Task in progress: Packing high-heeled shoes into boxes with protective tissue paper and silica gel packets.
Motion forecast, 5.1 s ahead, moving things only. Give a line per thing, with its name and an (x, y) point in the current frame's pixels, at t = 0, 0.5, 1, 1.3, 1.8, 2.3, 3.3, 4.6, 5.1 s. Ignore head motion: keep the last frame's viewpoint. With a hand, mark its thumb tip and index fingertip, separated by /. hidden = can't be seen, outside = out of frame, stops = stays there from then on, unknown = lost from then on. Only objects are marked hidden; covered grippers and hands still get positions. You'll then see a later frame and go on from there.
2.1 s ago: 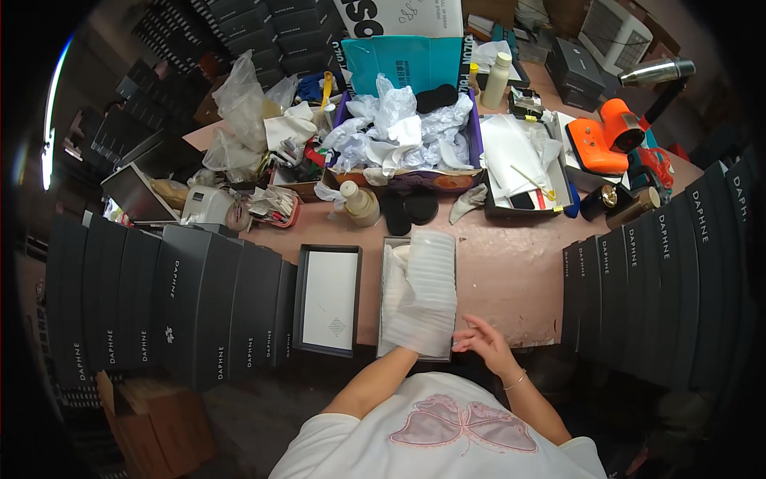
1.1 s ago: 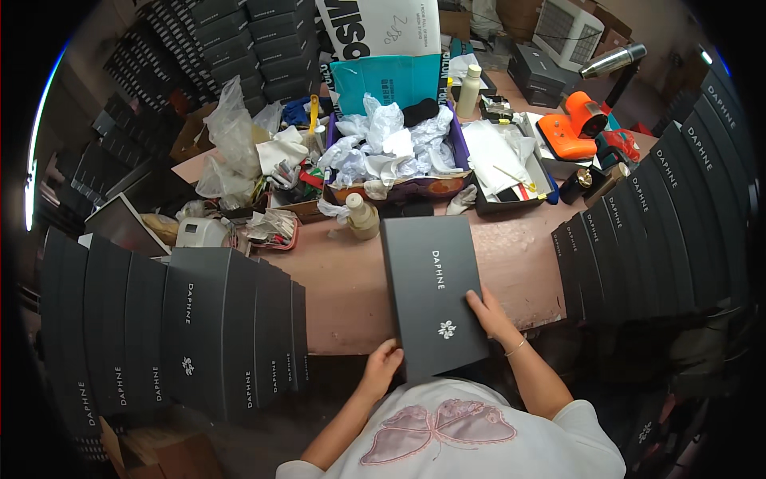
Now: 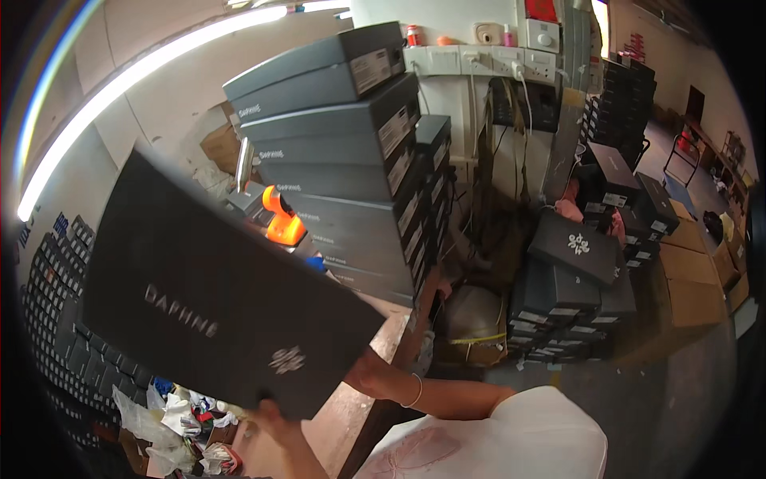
dark grey Daphne shoebox: (227, 299) (531, 85) (480, 85) (519, 145) (447, 315) (397, 334) (434, 319) (420, 351) (426, 386)
dark grey shoebox lid: (221, 299) (540, 76) (499, 77) (537, 135) (478, 292) (437, 313) (434, 339) (439, 405) (428, 412)
dark grey Daphne shoebox: (433, 139) (433, 139) (433, 139) (433, 139) (433, 139) (433, 139) (444, 99) (413, 91) (462, 116)
left hand: (267, 400)/(248, 366) (371, 34)/outside (348, 47)/(329, 25) (457, 255)/(447, 213) (411, 364)/(394, 347) (358, 378)/(363, 354) (410, 378)/(422, 348) (422, 425)/(420, 390) (413, 426)/(416, 394)
right hand: (361, 373)/(332, 315) (576, 146)/(588, 132) (515, 115)/(569, 98) (579, 190)/(602, 170) (522, 298)/(522, 260) (506, 323)/(486, 279) (436, 120)/(428, 134) (422, 95)/(425, 90) (488, 84)/(497, 48)

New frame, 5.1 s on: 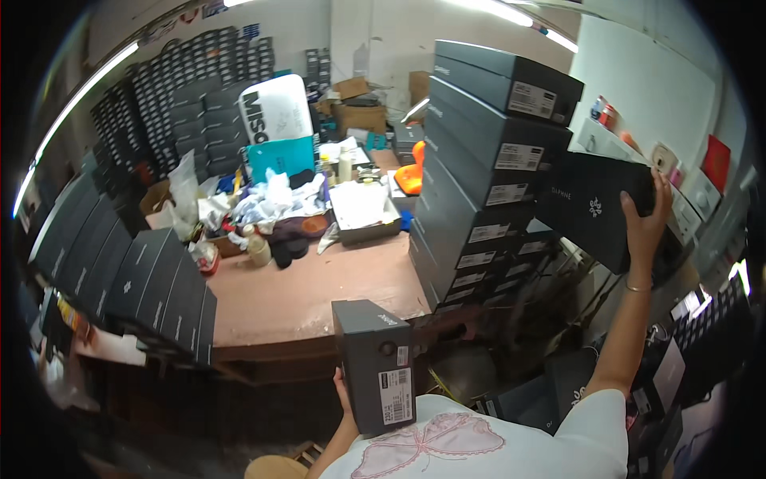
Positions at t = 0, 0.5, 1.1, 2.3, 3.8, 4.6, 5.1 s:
dark grey Daphne shoebox: (376, 365) (400, 358) (401, 358) (580, 211) hidden hidden hidden
dark grey shoebox lid: (349, 365) (372, 350) (373, 350) (565, 205) hidden hidden hidden
dark grey Daphne shoebox: (592, 206) (698, 111) (540, 40) (526, 59) hidden hidden hidden
dark grey Daphne shoebox: (141, 275) (141, 275) (141, 275) (141, 275) (232, 287) (325, 293) (325, 293)
dark grey shoebox lid: (134, 273) (134, 273) (134, 273) (134, 273) (212, 282) (261, 269) (236, 258)
white ribbed foam sheet: hidden hidden hidden hidden hidden (317, 284) (286, 248)
left hand: (333, 368)/(362, 356) (354, 349)/(394, 345) (354, 349)/(382, 345) (505, 336)/(506, 327) (215, 312)/(201, 309) (247, 300)/(247, 292) (346, 350)/(356, 341)

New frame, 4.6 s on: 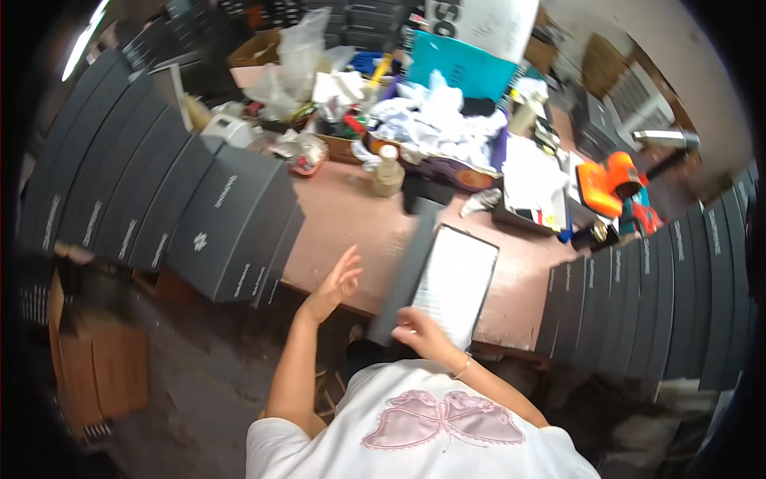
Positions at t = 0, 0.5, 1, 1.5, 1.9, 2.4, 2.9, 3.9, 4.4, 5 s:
dark grey shoebox lid: (405, 273) (374, 258) stops
white ribbed foam sheet: (455, 285) (455, 269) (403, 266) (422, 250) stops
white tissue shoe wrap: hidden hidden (438, 270) (441, 273) (426, 282) (378, 304) (354, 226) (363, 232) stops
cream high-heeled shoe with bow: hidden hidden hidden (439, 281) (429, 286) (437, 302) (467, 242) (398, 312) (407, 322) (400, 310)
crumpled white paper stuffing: hidden hidden hidden hidden hidden hidden (485, 271) (403, 302) (403, 306) (434, 292)
left hand: (356, 283)/(353, 249) (450, 381)/(464, 372) (418, 295)/(411, 274) (442, 310)/(423, 272) (406, 281)/(412, 276) (368, 251)/(386, 264) (381, 260)/(374, 246) (376, 290)/(405, 298) (385, 291)/(413, 296) (380, 283)/(407, 293)
right hand: (394, 339)/(399, 313) (399, 302)/(401, 293) (425, 320)/(435, 307) (440, 300)/(431, 293) (448, 272)/(457, 257) (439, 317)/(448, 285) (490, 289)/(494, 276) (417, 317)/(422, 311) (410, 299)/(415, 295) (419, 300)/(428, 282)

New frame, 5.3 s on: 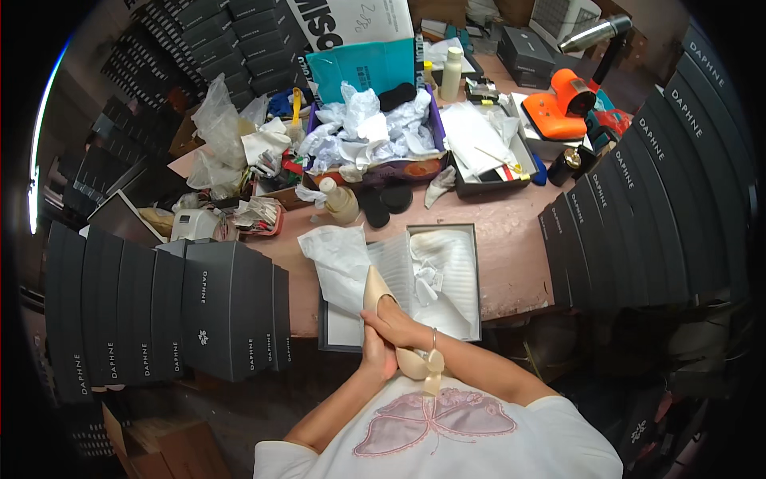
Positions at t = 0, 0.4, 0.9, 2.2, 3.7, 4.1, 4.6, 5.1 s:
cream high-heeled shoe with bow: (395, 321) (389, 342) (393, 346) (393, 340) (405, 343) (393, 340) stops
crumpled white paper stuffing: (427, 283) (427, 283) (427, 283) (427, 283) (427, 283) (427, 283) (427, 283) (425, 245)
white toe insert pad: hidden (457, 323) (457, 323) (427, 305) (388, 317) (382, 320) (382, 312) (379, 317)
left hand: (363, 311)/(390, 302) (358, 297)/(362, 295) (365, 300)/(368, 293) (367, 326)/(394, 323) (387, 328)/(406, 324) (374, 330)/(403, 331) (372, 317)/(399, 319) (368, 326)/(398, 326)
right hand: (364, 318)/(381, 309) (352, 333)/(357, 310) (376, 365)/(375, 333) (442, 307)/(443, 301) (394, 311)/(390, 299) (428, 291)/(429, 280) (443, 300)/(444, 287) (426, 273)/(422, 259)

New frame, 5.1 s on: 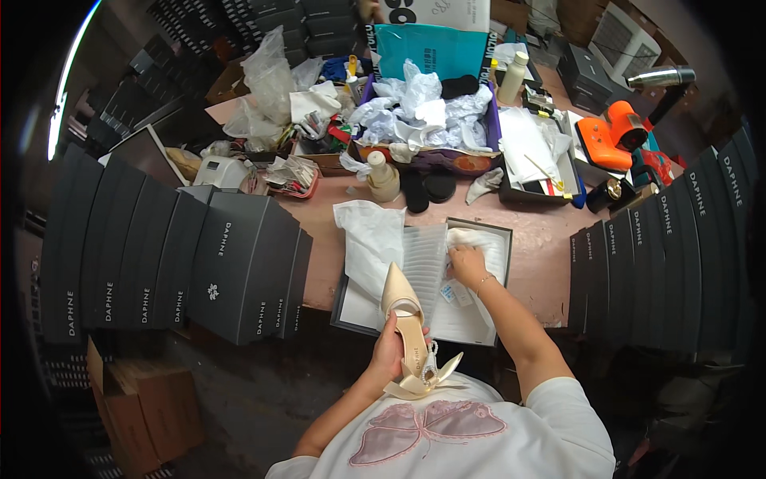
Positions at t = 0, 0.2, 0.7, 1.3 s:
cream high-heeled shoe with bow: (408, 326) (412, 323) (442, 323) (396, 280)
crumpled white paper stuffing: (460, 241) (461, 261) (439, 303) (397, 252)
left hand: (389, 311)/(417, 316) (395, 307)/(421, 309) (429, 305)/(448, 311) (396, 266)/(377, 243)
right hand: (453, 269)/(452, 254) (453, 277)/(457, 255) (441, 303)/(450, 286) (486, 291)/(491, 271)

